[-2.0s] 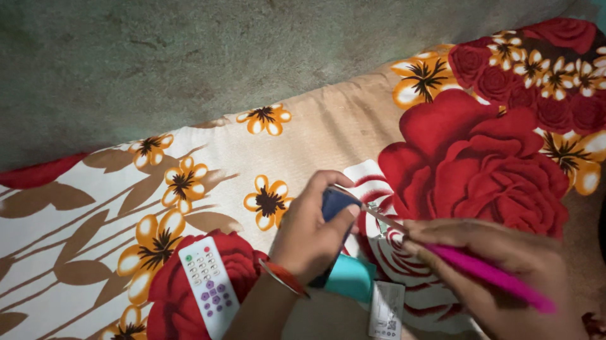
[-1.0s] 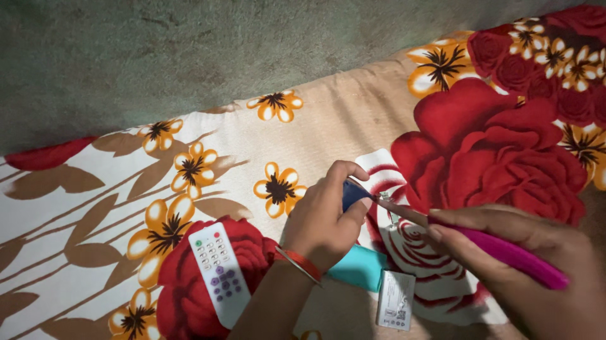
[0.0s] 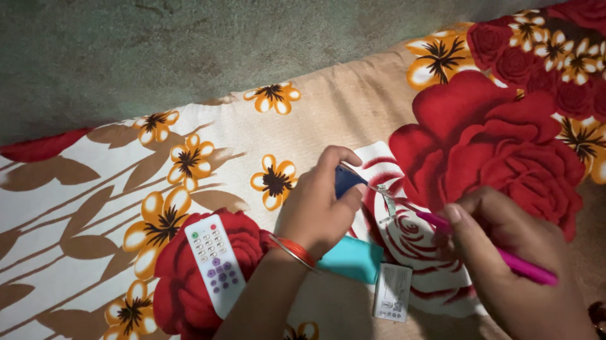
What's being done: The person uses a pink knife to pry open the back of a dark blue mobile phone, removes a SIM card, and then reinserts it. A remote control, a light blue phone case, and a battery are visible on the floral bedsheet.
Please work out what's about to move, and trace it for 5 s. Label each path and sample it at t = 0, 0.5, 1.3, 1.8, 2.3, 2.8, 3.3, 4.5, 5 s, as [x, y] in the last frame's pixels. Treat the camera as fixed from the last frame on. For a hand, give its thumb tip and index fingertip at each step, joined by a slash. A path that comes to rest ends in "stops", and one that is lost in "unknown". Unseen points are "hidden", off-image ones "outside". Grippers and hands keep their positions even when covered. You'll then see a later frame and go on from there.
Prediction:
dark blue and teal mobile phone: [346, 183] [343, 184] [348, 184] [345, 185] [343, 186] [340, 187] [331, 207] [341, 215] [342, 208]
pink-handled knife: [439, 223] [444, 217] [446, 219] [435, 219] [420, 229] [418, 230] [452, 228] [477, 205] [479, 203]
left hand: [360, 190]/[351, 165] [359, 187]/[350, 164] [365, 187]/[360, 164] [360, 191]/[355, 166] [353, 185]/[352, 166] [351, 183]/[348, 162] [343, 176]/[338, 156] [361, 184]/[358, 163] [374, 187]/[363, 163]
right hand: [451, 218]/[450, 222] [445, 233]/[432, 208] [471, 209]/[445, 196] [450, 229]/[451, 224] [430, 258]/[420, 227] [421, 273]/[408, 239] [462, 245]/[448, 225] [512, 204]/[504, 197] [511, 203]/[503, 196]

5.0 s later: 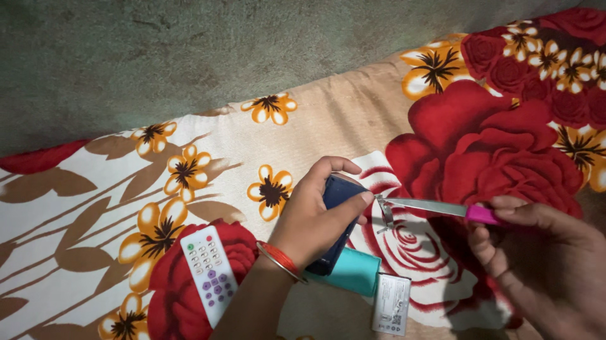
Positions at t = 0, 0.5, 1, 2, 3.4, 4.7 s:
dark blue and teal mobile phone: [339, 219] [349, 226] [357, 228] [367, 233] [360, 217] [352, 211]
pink-handled knife: [476, 213] [465, 207] [446, 225] [440, 231] [471, 203] [453, 208]
left hand: [370, 198]/[359, 174] [353, 203]/[364, 179] [359, 209]/[371, 179] [368, 214]/[377, 178] [354, 181]/[382, 161] [351, 176]/[373, 158]
right hand: [509, 213]/[501, 206] [506, 207]/[494, 201] [461, 231]/[470, 213] [446, 254]/[454, 223] [531, 224]/[544, 208] [490, 240]/[522, 222]

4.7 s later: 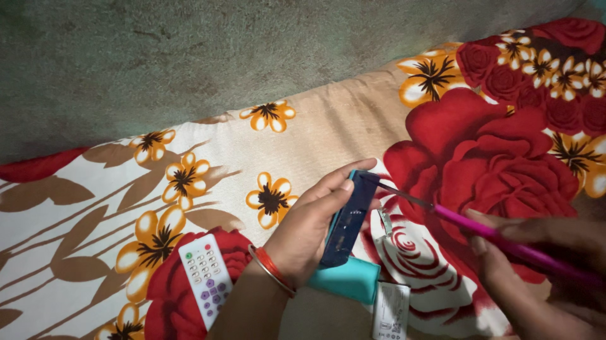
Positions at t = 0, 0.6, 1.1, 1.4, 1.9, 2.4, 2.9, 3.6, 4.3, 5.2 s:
dark blue and teal mobile phone: [350, 219] [349, 217] [356, 210] [357, 200] [358, 197] [361, 188] [364, 184] [364, 186] [355, 213] [340, 204]
pink-handled knife: [450, 215] [450, 218] [450, 225] [449, 224] [443, 228] [449, 236] [445, 240] [433, 250] [448, 243] [428, 233]
left hand: [349, 184]/[371, 166] [354, 188]/[374, 167] [356, 186]/[377, 164] [352, 182]/[375, 159] [353, 184]/[376, 163] [353, 191]/[370, 168] [354, 190]/[374, 166] [355, 187]/[374, 163] [350, 182]/[377, 165] [312, 162]/[358, 161]
right hand: [486, 247]/[517, 229] [486, 248]/[480, 219] [463, 264]/[469, 216] [470, 259]/[470, 212] [468, 256]/[463, 226] [491, 254]/[471, 263] [485, 248]/[457, 270] [428, 286]/[436, 253] [478, 245]/[437, 265] [435, 246]/[411, 246]

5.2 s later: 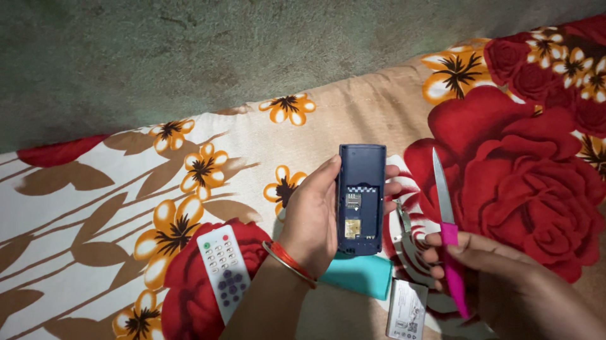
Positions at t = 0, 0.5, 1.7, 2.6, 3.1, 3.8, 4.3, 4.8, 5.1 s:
dark blue and teal mobile phone: [361, 199] [361, 199] [353, 193] [338, 161] [336, 141] [330, 153] [330, 165] [330, 176] [321, 175]
pink-handled knife: [450, 232] [448, 232] [445, 232] [389, 238] [401, 235] [396, 242] [392, 247] stops
left hand: [334, 155]/[381, 156] [333, 156]/[381, 157] [318, 151]/[368, 146] [288, 138]/[322, 122] [275, 138]/[306, 126] [291, 138]/[321, 130] [288, 142]/[320, 125] [290, 142]/[334, 121] [283, 142]/[317, 121]
right hand: [457, 246]/[430, 244] [455, 243]/[427, 242] [451, 241]/[425, 245] [391, 251]/[376, 248] [402, 248]/[385, 242] [397, 255]/[394, 241] [391, 257]/[392, 245] stops

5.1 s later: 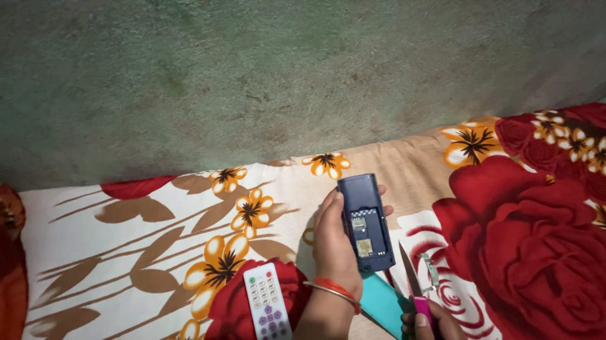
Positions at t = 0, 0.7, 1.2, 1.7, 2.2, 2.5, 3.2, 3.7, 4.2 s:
dark blue and teal mobile phone: [366, 224] [374, 222] [388, 229] [399, 231] [405, 235] [406, 240] [381, 240] [385, 251] [366, 245]
left hand: [337, 195]/[364, 180] [363, 189]/[377, 184] [397, 198]/[397, 191] [411, 205]/[412, 196] [418, 208]/[421, 203] [415, 208]/[422, 205] [357, 189]/[387, 206] [364, 191]/[403, 226] [332, 183]/[383, 220]

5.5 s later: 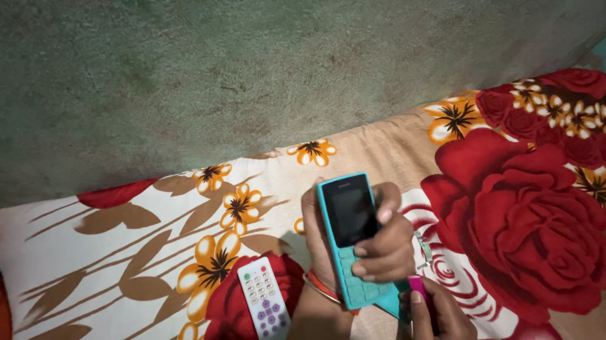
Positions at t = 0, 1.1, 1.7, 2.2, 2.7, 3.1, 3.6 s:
dark blue and teal mobile phone: [356, 241] [364, 210] [352, 209] [352, 208] [348, 211] [356, 207] [366, 210]
pink-handled knife: [416, 283] [404, 251] [409, 258] stops
left hand: [318, 175]/[378, 222] [361, 183]/[366, 189] [335, 184]/[344, 184] [339, 182]/[348, 184] [334, 180]/[342, 180] [340, 181]/[348, 180] [346, 181]/[363, 184]
right hand: [418, 292]/[416, 279] [406, 298]/[428, 240] [593, 336]/outside [552, 291]/[573, 243] [551, 287]/[548, 240] outside/[558, 256] [452, 295]/[455, 274]

